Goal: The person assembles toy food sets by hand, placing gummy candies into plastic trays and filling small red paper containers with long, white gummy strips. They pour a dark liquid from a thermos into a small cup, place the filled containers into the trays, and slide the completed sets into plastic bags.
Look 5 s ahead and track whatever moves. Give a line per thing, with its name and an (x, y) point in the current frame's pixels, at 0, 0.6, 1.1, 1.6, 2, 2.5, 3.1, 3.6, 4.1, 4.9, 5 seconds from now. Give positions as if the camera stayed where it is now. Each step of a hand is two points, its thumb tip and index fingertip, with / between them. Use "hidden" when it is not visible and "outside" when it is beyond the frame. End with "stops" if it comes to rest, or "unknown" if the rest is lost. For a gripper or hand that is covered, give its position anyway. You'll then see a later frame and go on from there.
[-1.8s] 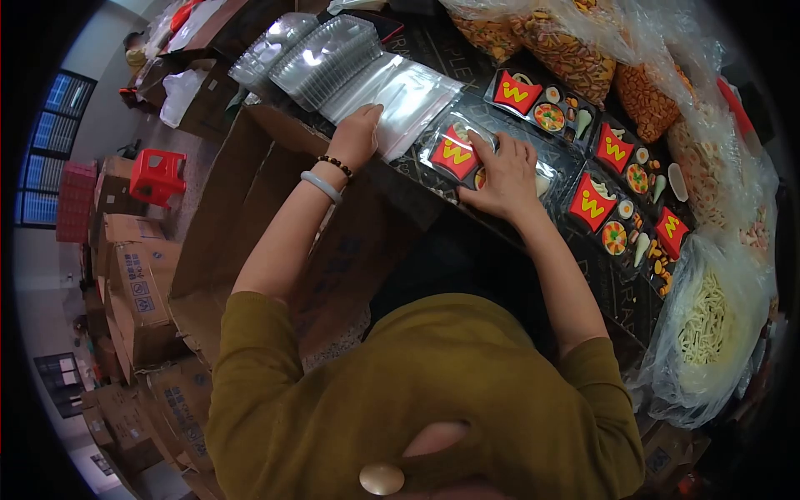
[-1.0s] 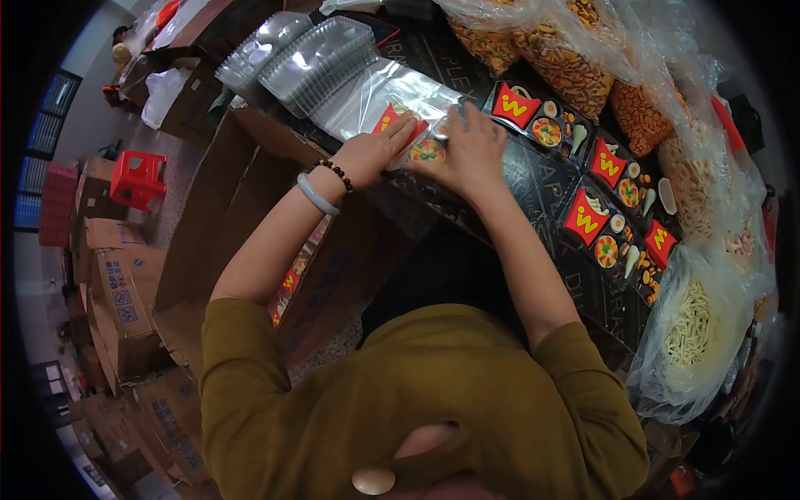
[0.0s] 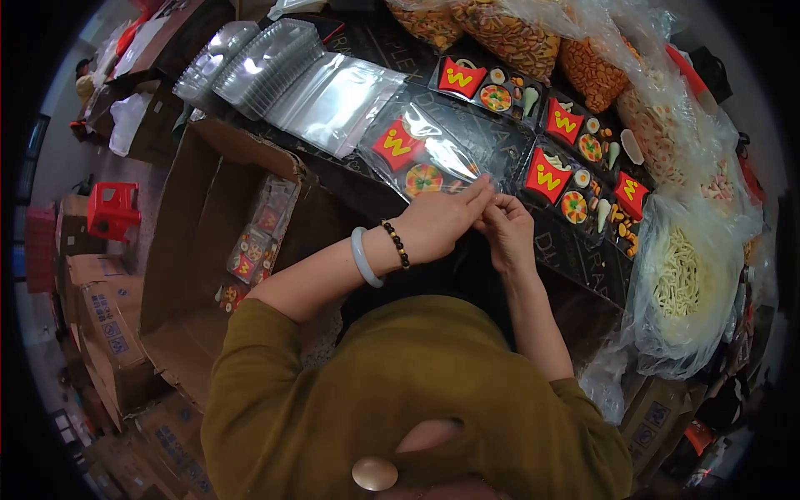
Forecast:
toy food tray with red fries box: (425, 165) (419, 165) (465, 265) (497, 248) (494, 250) (496, 258) (500, 257) (489, 269) (466, 263) (443, 248) (443, 248)
toy food tray with red fries box: (569, 191) (569, 191) (569, 191) (569, 191) (569, 191) (569, 191) (569, 191) (569, 191) (570, 191) (521, 182) (522, 182)
clear plastic bag: (428, 164) (423, 164) (466, 247) (498, 234) (495, 240) (497, 249) (501, 253) (490, 266) (466, 262) (441, 247) (441, 247)
left hand: (454, 221)/(495, 184) (452, 240)/(502, 213) (457, 163)/(465, 135) (480, 165)/(484, 162) (490, 173)/(498, 175) (494, 193)/(507, 188) (476, 216)/(496, 212) (488, 241)/(485, 223) (497, 310)/(514, 309) (322, 101)/(304, 94) (306, 87)/(288, 83)
right hand: (487, 201)/(491, 199) (474, 203)/(479, 190) (517, 183)/(531, 185) (541, 167)/(545, 171) (530, 183)/(532, 173) (516, 177)/(515, 174) (565, 257)/(565, 249) (539, 277)/(540, 274) (562, 221)/(597, 181) (497, 218)/(521, 153) (497, 217)/(523, 152)

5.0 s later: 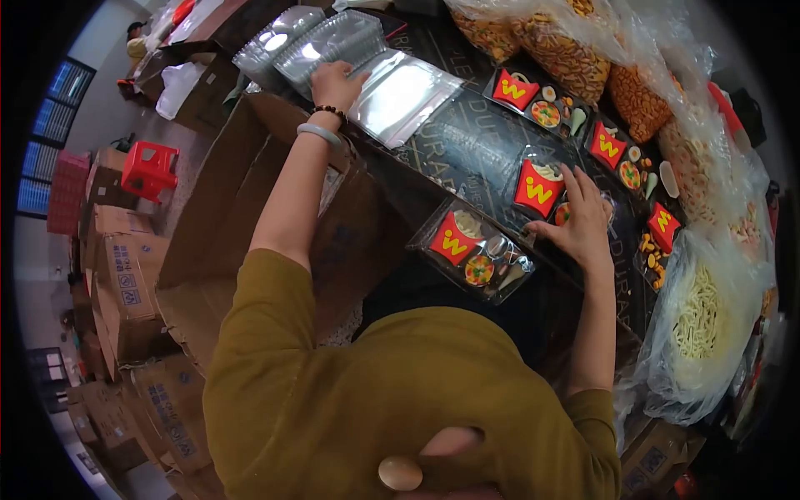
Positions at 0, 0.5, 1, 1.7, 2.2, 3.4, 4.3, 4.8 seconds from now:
toy food tray with red fries box: (562, 197) (560, 198) (561, 199) (561, 199) (570, 199) (530, 185) (490, 171) (451, 149)
clear plastic tray lid: hidden (274, 38) (276, 38) (282, 38) (568, 194) (530, 182) (490, 169) (451, 147)
left hand: (366, 77)/(349, 70) (331, 49)/(314, 60) (332, 48)/(314, 57) (317, 54)/(322, 48) (564, 165)/(575, 156) (411, 127)/(409, 127) (385, 127)/(412, 97) (375, 113)/(392, 87)
right hand: (535, 227)/(567, 167) (548, 227)/(576, 184) (551, 230)/(576, 193) (556, 230)/(580, 192) (578, 242)/(608, 182) (506, 215)/(526, 157) (470, 201)/(482, 139) (447, 179)/(444, 115)

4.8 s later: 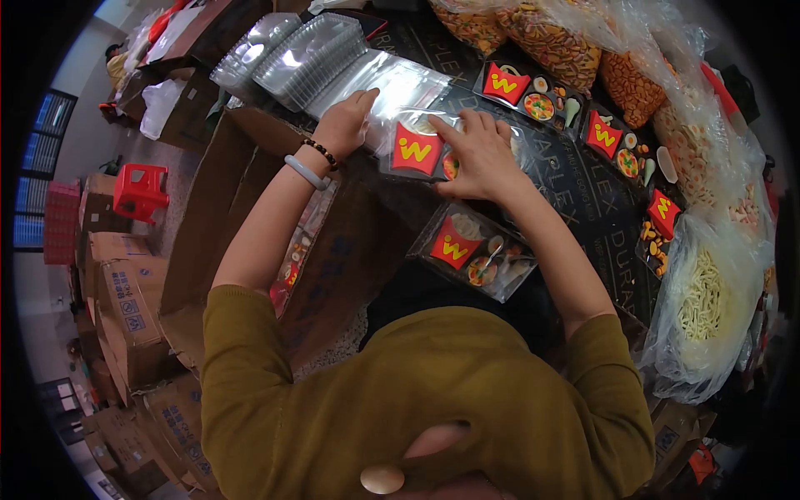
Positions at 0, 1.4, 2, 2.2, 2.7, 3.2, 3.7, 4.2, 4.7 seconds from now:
toy food tray with red fries box: (478, 252) (478, 252) (478, 252) (478, 252) (478, 252) (478, 252) (478, 252) (477, 257) (491, 277)
toy food tray with red fries box: (445, 154) (524, 192) (493, 248) (493, 250) (499, 249) (498, 254) (569, 207) (528, 184) (528, 184)
clear plastic bag: (475, 251) (475, 251) (475, 251) (475, 251) (475, 251) (475, 251) (475, 251) (476, 256) (494, 275)
clear plastic bag: (394, 106) (524, 171) (495, 234) (495, 237) (502, 240) (499, 251) (572, 209) (528, 184) (528, 184)
clear plastic tray lid: (445, 151) (524, 192) (493, 248) (493, 250) (499, 249) (498, 254) (569, 207) (528, 184) (528, 184)
left hand: (362, 121)/(377, 92) (478, 165)/(578, 88) (498, 151)/(512, 156) (502, 162)/(516, 160) (496, 166)/(509, 164) (487, 177)/(493, 179) (557, 235)/(581, 226) (453, 275)/(487, 257) (444, 297)/(459, 275)
right hand: (444, 185)/(435, 119) (559, 168)/(558, 149) (533, 165)/(535, 150) (512, 167)/(505, 151) (614, 190)/(603, 189) (560, 243)/(553, 245) (620, 370)/(614, 371) (617, 375)/(612, 371) (620, 388)/(624, 390)

